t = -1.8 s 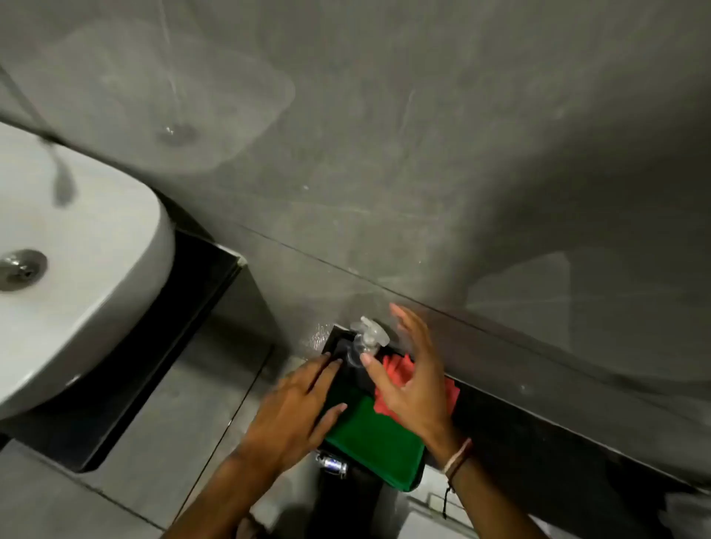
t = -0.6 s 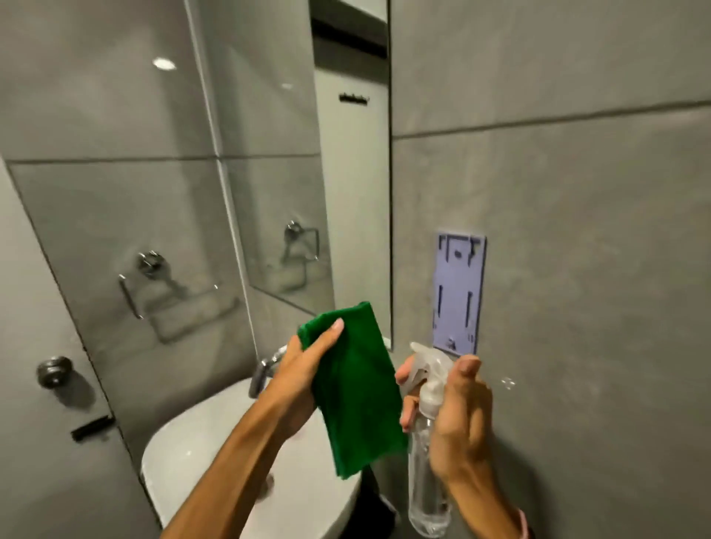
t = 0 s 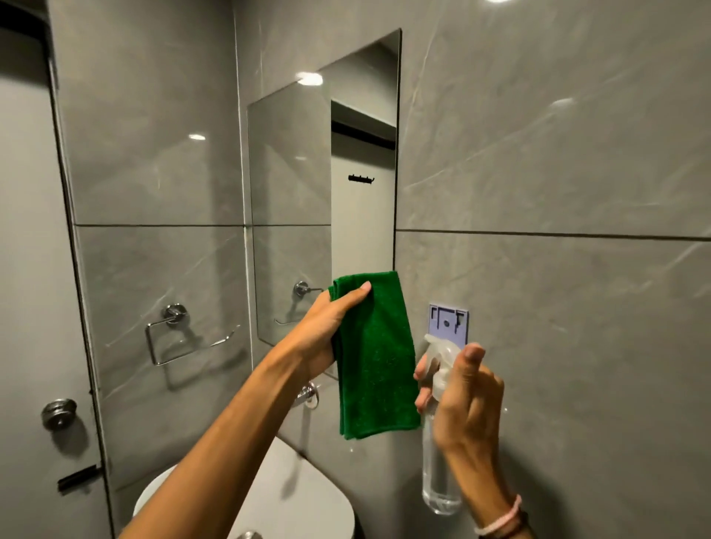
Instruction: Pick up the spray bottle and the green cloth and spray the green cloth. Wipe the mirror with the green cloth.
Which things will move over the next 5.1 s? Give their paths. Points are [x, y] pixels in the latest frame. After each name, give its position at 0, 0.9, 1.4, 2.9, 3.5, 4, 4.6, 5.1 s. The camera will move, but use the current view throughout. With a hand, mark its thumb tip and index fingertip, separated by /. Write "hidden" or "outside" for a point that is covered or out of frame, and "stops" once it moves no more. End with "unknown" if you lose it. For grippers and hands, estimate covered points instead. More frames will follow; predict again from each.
clear spray bottle: [439, 433] outside outside hidden hidden hidden hidden hidden
green cloth: [374, 356] outside outside [392, 69] [365, 91] [266, 186] [325, 201] [329, 219]
left hand: [373, 286]/[381, 291] [438, 467]/[448, 469] [417, 532]/[425, 536] [366, 30]/outside [362, 60]/[351, 24] [253, 164]/[242, 153] [310, 175]/[292, 157] [326, 209]/[318, 182]
right hand: [487, 349]/[414, 379] outside outside [422, 165]/[434, 111] [394, 138]/[403, 75] [399, 136]/[406, 77] [400, 131]/[410, 77] [401, 178]/[412, 120]

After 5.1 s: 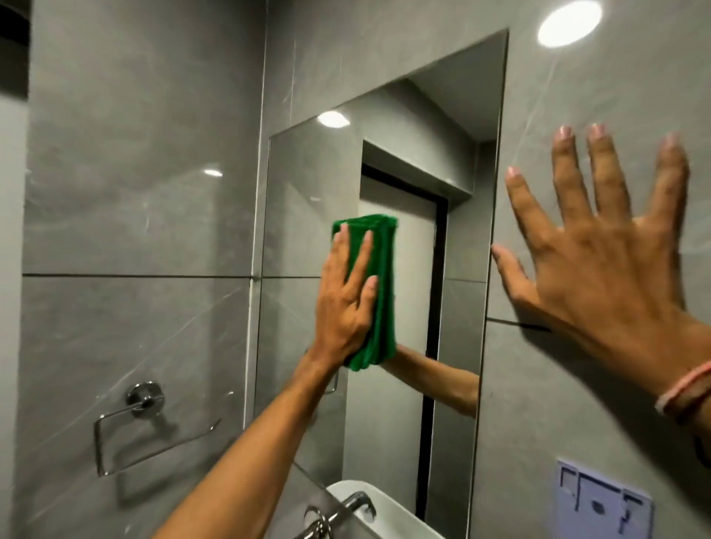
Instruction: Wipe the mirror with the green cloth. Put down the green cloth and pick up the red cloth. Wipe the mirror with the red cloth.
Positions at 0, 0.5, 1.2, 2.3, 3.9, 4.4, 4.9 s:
green cloth: [373, 291] [354, 474] [578, 153] hidden hidden hidden hidden
left hand: [369, 275]/[359, 238] [317, 441]/[293, 431] [552, 143]/[518, 64] outside outside unknown
right hand: [505, 245]/[528, 160] [499, 246]/[524, 162] [595, 45]/outside unknown

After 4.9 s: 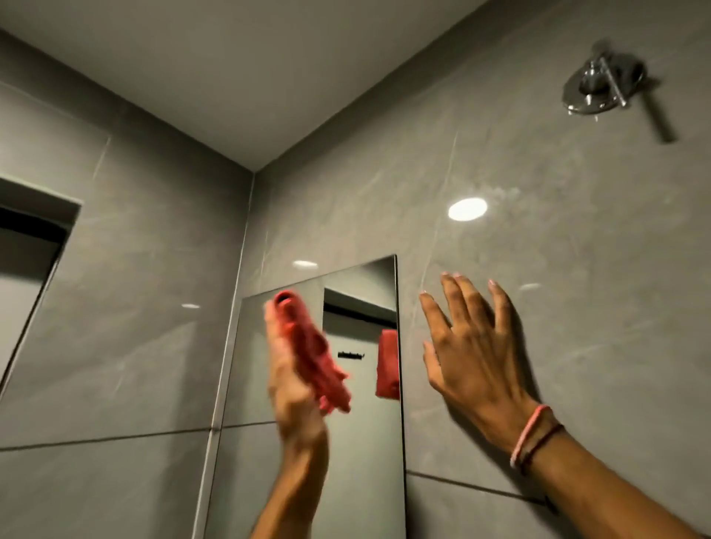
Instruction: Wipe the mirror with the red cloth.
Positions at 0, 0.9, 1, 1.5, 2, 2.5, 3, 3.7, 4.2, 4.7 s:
red cloth: hidden [277, 313] [257, 341] [237, 538] [357, 288] [242, 512] outside outside outside [470, 287]

